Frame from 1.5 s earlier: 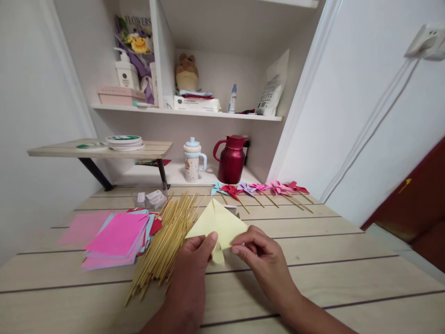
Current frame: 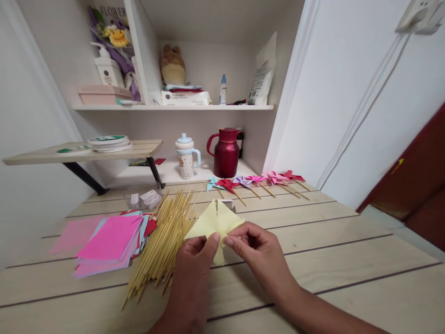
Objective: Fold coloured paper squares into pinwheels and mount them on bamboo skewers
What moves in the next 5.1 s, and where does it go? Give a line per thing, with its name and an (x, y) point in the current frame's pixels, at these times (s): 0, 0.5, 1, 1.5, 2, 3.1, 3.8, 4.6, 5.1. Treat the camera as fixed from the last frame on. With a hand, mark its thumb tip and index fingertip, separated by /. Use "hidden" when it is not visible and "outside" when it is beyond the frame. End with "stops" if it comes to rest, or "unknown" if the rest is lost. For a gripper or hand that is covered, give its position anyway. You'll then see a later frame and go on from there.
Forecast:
yellow paper pinwheel: (216, 226) (228, 231) (232, 236) (233, 214) (226, 223) (225, 226) (202, 219) (228, 230) (230, 229)
left hand: (223, 233)/(223, 239) (226, 239)/(226, 241) (225, 239)/(224, 243) (197, 226)/(209, 223) (231, 236)/(228, 224) (224, 234)/(223, 226) (199, 221)/(204, 221) (222, 233)/(221, 234) (224, 235)/(224, 235)
right hand: (227, 237)/(232, 241) (228, 238)/(227, 227) (230, 237)/(227, 234) (233, 216)/(228, 211) (228, 225)/(224, 217) (227, 229)/(223, 220) (234, 221)/(235, 219) (235, 225)/(225, 221) (230, 230)/(224, 223)

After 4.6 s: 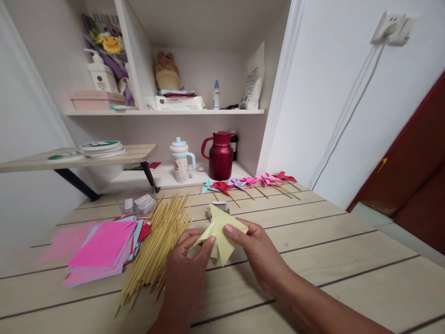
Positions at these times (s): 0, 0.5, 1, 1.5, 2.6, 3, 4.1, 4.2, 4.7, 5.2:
yellow paper pinwheel: (220, 232) (222, 231) (224, 228) (224, 232) (223, 233) (223, 232) (223, 232) (224, 231) (222, 232) (196, 222)
left hand: (215, 235)/(214, 237) (217, 237)/(217, 237) (223, 237)/(218, 234) (226, 239)/(226, 238) (217, 235)/(220, 228) (220, 235)/(214, 222) (221, 236)/(226, 232) (221, 235)/(224, 230) (219, 236)/(220, 233) (193, 225)/(200, 226)
right hand: (227, 227)/(218, 223) (222, 232)/(217, 225) (226, 227)/(222, 222) (223, 231)/(221, 229) (223, 231)/(221, 228) (224, 231)/(222, 229) (223, 231)/(220, 225) (224, 230)/(221, 224) (222, 232)/(220, 226) (235, 220)/(232, 208)

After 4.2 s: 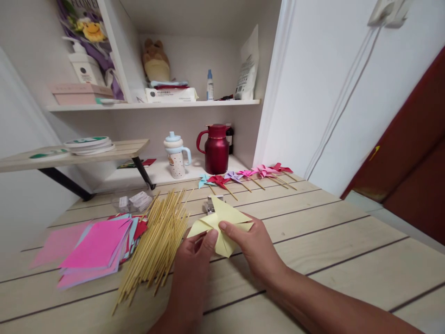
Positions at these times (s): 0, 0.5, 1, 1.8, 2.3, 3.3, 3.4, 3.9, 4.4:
yellow paper pinwheel: (220, 225) (218, 225) (192, 217) (203, 220) (208, 222) (210, 223) (210, 223) (211, 227) (217, 231)
left hand: (217, 229)/(221, 223) (215, 229)/(216, 226) (188, 220)/(196, 220) (199, 225)/(207, 222) (209, 226)/(214, 226) (210, 229)/(212, 227) (211, 229)/(213, 229) (209, 230)/(211, 232) (214, 234)/(218, 238)
right hand: (220, 223)/(217, 217) (218, 225)/(216, 219) (231, 212)/(228, 201) (216, 239)/(211, 238) (216, 231)/(223, 239) (219, 233)/(229, 242) (218, 234)/(229, 243) (223, 221)/(226, 194) (219, 234)/(220, 234)

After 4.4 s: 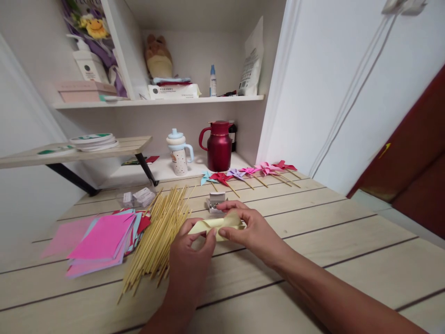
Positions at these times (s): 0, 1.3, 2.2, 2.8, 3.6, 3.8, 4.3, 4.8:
yellow paper pinwheel: (218, 226) (220, 223) (218, 223) (222, 216) (222, 219) stops
left hand: (215, 229)/(219, 234) (214, 226)/(214, 226) (210, 229)/(215, 230) (211, 226)/(203, 209) (223, 225)/(222, 226) (223, 228)/(223, 231) (223, 230)/(220, 235) (225, 232)/(223, 231)
right hand: (220, 230)/(221, 230) (217, 230)/(218, 225) (216, 235)/(219, 233) (223, 220)/(221, 218) (222, 223)/(223, 224) (221, 226)/(221, 225) stops

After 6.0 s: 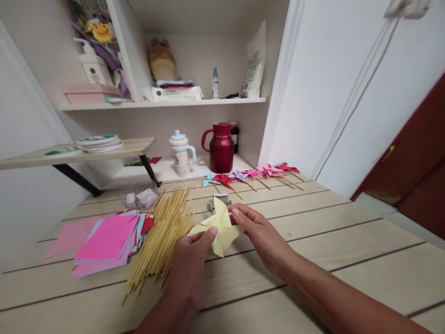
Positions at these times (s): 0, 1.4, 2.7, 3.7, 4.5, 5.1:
yellow paper pinwheel: (219, 226) (203, 221) (211, 222) (212, 221) (213, 220) (221, 221)
left hand: (221, 226)/(222, 225) (199, 219)/(200, 211) (211, 224)/(213, 237) (213, 225)/(217, 228) (209, 222)/(205, 220) (218, 225)/(217, 224)
right hand: (231, 210)/(224, 215) (223, 237)/(210, 224) (222, 226)/(229, 239) (222, 229)/(231, 240) (236, 207)/(235, 195) (220, 230)/(222, 228)

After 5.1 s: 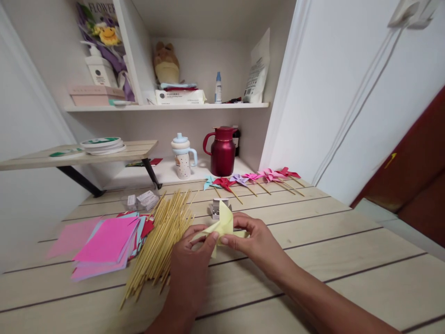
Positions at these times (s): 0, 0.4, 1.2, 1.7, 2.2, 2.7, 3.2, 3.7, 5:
yellow paper pinwheel: (222, 227) (224, 227) (225, 225) (225, 225) (222, 226) (207, 223) (192, 216) stops
left hand: (220, 231)/(218, 230) (222, 233)/(220, 232) (224, 233)/(218, 232) (225, 235)/(223, 239) (222, 234)/(223, 232) (206, 227)/(205, 227) (189, 221)/(188, 219) (188, 221)/(189, 219) (191, 222)/(191, 223)
right hand: (221, 237)/(223, 235) (225, 234)/(227, 237) (226, 231)/(223, 224) (225, 234)/(222, 228) (222, 234)/(222, 229) (249, 201)/(242, 209) (234, 205)/(231, 208) (224, 206)/(221, 212) (231, 216)/(226, 220)

